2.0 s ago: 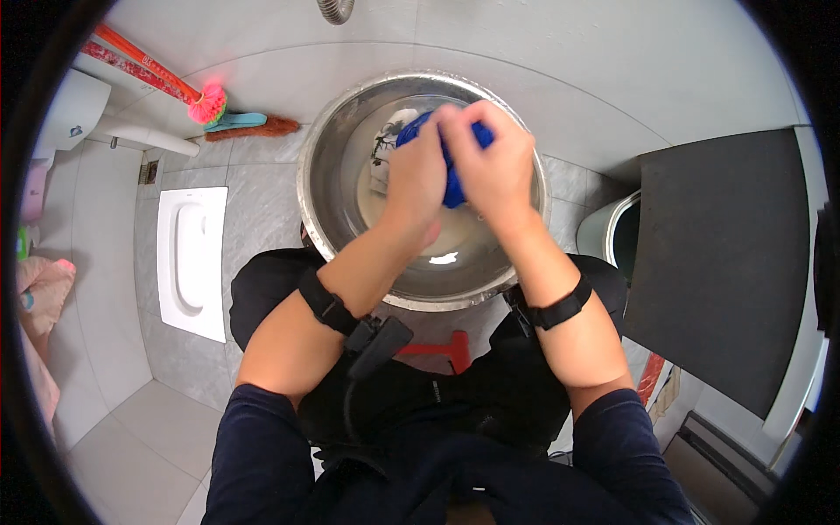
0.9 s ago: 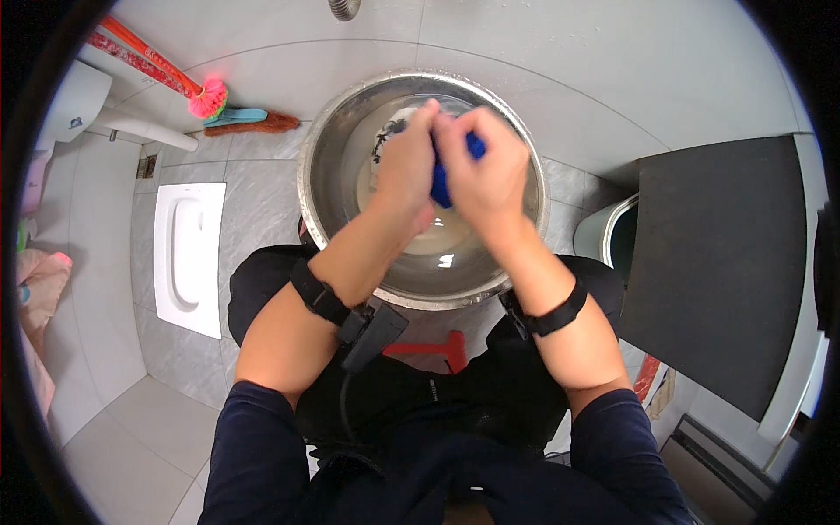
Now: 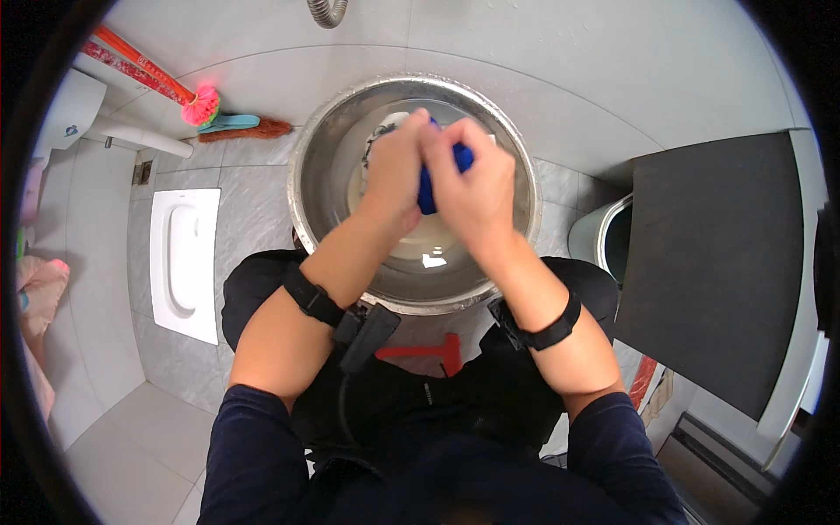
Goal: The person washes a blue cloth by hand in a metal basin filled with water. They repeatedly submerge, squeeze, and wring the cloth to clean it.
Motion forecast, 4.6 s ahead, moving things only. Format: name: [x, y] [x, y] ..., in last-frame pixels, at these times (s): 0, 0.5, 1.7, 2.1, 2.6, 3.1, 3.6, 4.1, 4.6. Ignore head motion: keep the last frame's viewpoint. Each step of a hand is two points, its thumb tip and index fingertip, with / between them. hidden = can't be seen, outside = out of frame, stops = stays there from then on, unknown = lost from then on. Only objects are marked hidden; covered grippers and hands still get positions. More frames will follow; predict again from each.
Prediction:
blue cloth: [433, 164] [438, 157] [459, 161] [455, 161] [451, 160] [443, 161] [434, 163] [439, 165] [457, 161]
left hand: [420, 105]/[438, 122] [412, 112]/[436, 121] [441, 128]/[461, 150] [439, 133]/[458, 149] [437, 126]/[452, 142] [431, 123]/[446, 137] [423, 113]/[435, 128] [431, 112]/[445, 130] [439, 128]/[456, 144]
right hand: [426, 132]/[441, 149] [424, 140]/[441, 150] [465, 104]/[477, 122] [464, 105]/[473, 123] [461, 102]/[471, 122] [453, 114]/[462, 129] [415, 148]/[433, 154] [435, 130]/[448, 141] [468, 103]/[479, 121]

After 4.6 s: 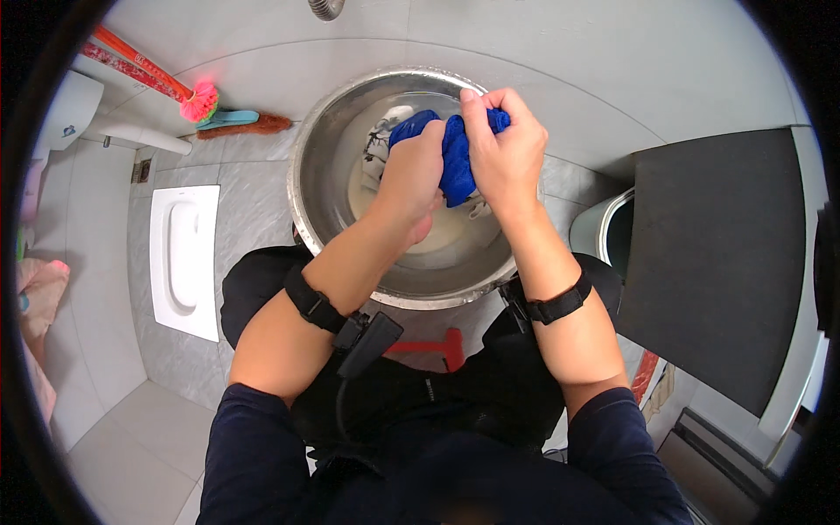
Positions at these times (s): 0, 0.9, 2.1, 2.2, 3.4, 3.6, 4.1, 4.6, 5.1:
blue cloth: [454, 155] [441, 153] [436, 159] [433, 161] [433, 159] [448, 152] [439, 149] stops
left hand: [436, 121]/[452, 137] [434, 114]/[445, 132] [427, 112]/[440, 132] [422, 111]/[435, 130] [422, 108]/[439, 129] [432, 107]/[447, 127] [423, 109]/[439, 121] [416, 107]/[429, 124] [412, 105]/[426, 121]
right hand: [465, 96]/[476, 113] [447, 107]/[461, 122] [437, 120]/[452, 132] [424, 133]/[440, 142] [425, 133]/[442, 140] [451, 107]/[466, 120] [448, 106]/[462, 119] [419, 132]/[436, 140] [416, 133]/[434, 140]

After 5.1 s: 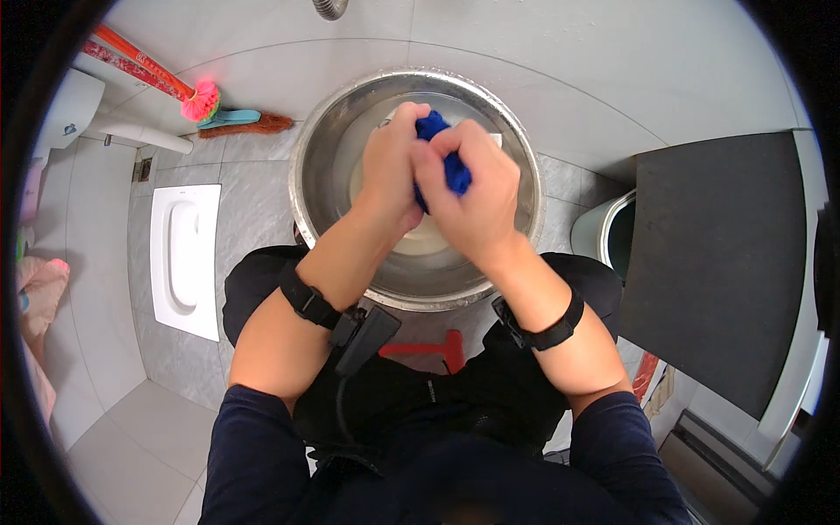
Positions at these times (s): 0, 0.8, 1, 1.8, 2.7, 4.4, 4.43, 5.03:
blue cloth: [444, 157] [439, 164] [452, 149] [466, 162] [446, 156] [431, 156] [435, 159] [433, 133]
left hand: [420, 107]/[434, 123] [426, 110]/[441, 130] [437, 105]/[450, 117] [442, 118]/[456, 132] [434, 111]/[450, 124] [431, 102]/[457, 120] [433, 102]/[455, 121] [421, 107]/[442, 122]
right hand: [424, 135]/[442, 143] [427, 144]/[446, 153] [462, 107]/[474, 120] [467, 112]/[482, 130] [431, 128]/[450, 136] [406, 149]/[436, 137] [397, 158]/[427, 148] [406, 144]/[420, 153]

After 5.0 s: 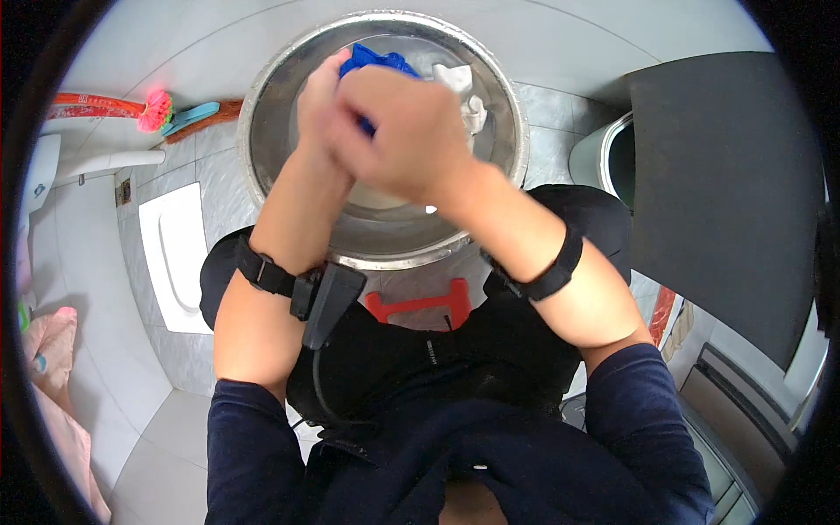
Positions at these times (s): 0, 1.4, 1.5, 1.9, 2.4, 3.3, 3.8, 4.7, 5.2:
blue cloth: [371, 74] [378, 74] [363, 79] [359, 77] [393, 91] [378, 82] [350, 74] [360, 96] [391, 101]
left hand: [358, 51]/[385, 61] [348, 44]/[380, 49] [348, 47]/[379, 54] [346, 50]/[370, 62] [356, 59]/[380, 68] [351, 46]/[372, 55] [317, 30]/[343, 42] [336, 50]/[368, 55] [359, 56]/[390, 58]
right hand: [332, 92]/[357, 98] [340, 77]/[367, 87] [325, 98]/[354, 103] [332, 86]/[363, 96] [395, 18]/[414, 45] [391, 31]/[404, 38] [346, 106]/[365, 63] [318, 90]/[353, 101] [356, 59]/[381, 66]

